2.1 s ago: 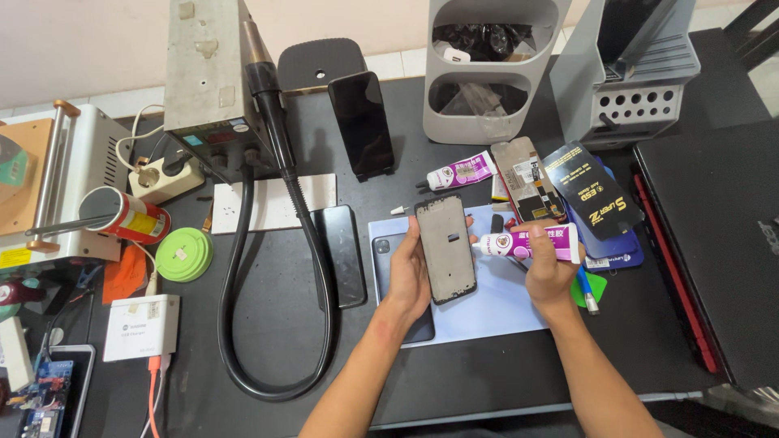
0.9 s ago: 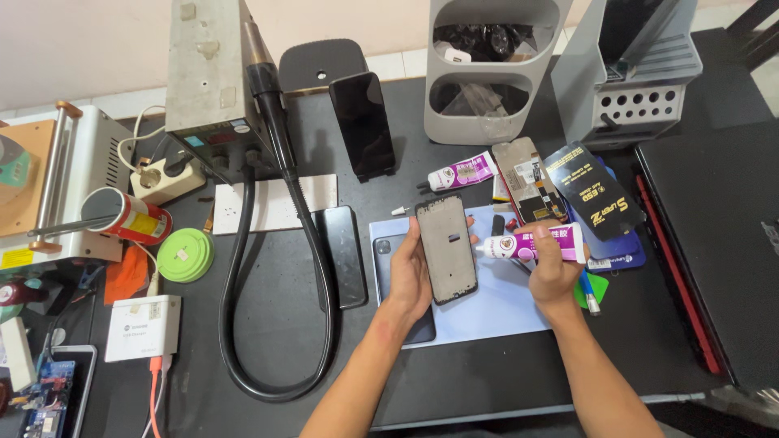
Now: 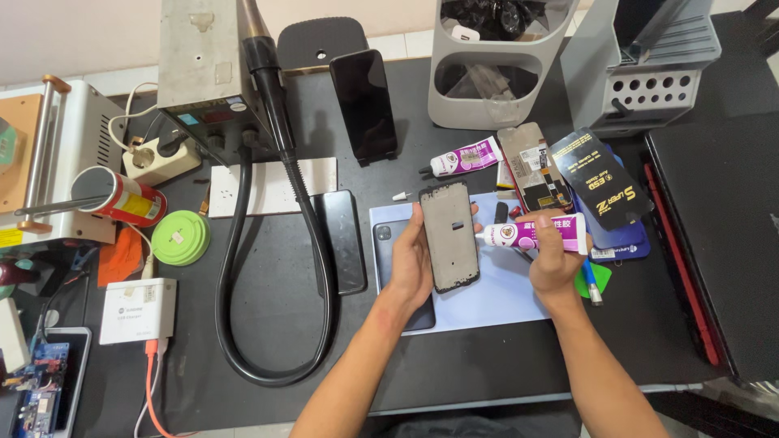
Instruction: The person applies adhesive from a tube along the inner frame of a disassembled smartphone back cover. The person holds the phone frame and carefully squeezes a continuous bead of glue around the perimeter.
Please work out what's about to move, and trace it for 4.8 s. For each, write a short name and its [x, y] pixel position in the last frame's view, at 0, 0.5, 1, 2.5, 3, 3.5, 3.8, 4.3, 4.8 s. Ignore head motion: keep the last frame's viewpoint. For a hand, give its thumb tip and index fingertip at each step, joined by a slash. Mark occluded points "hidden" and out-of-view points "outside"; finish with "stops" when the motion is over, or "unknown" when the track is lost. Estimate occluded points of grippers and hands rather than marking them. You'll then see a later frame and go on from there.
left hand: [413, 202]/[461, 197] [410, 201]/[459, 195] [411, 202]/[458, 196] [408, 202]/[456, 194] [407, 202]/[454, 194] [404, 201]/[452, 192] [402, 201]/[450, 192] stops

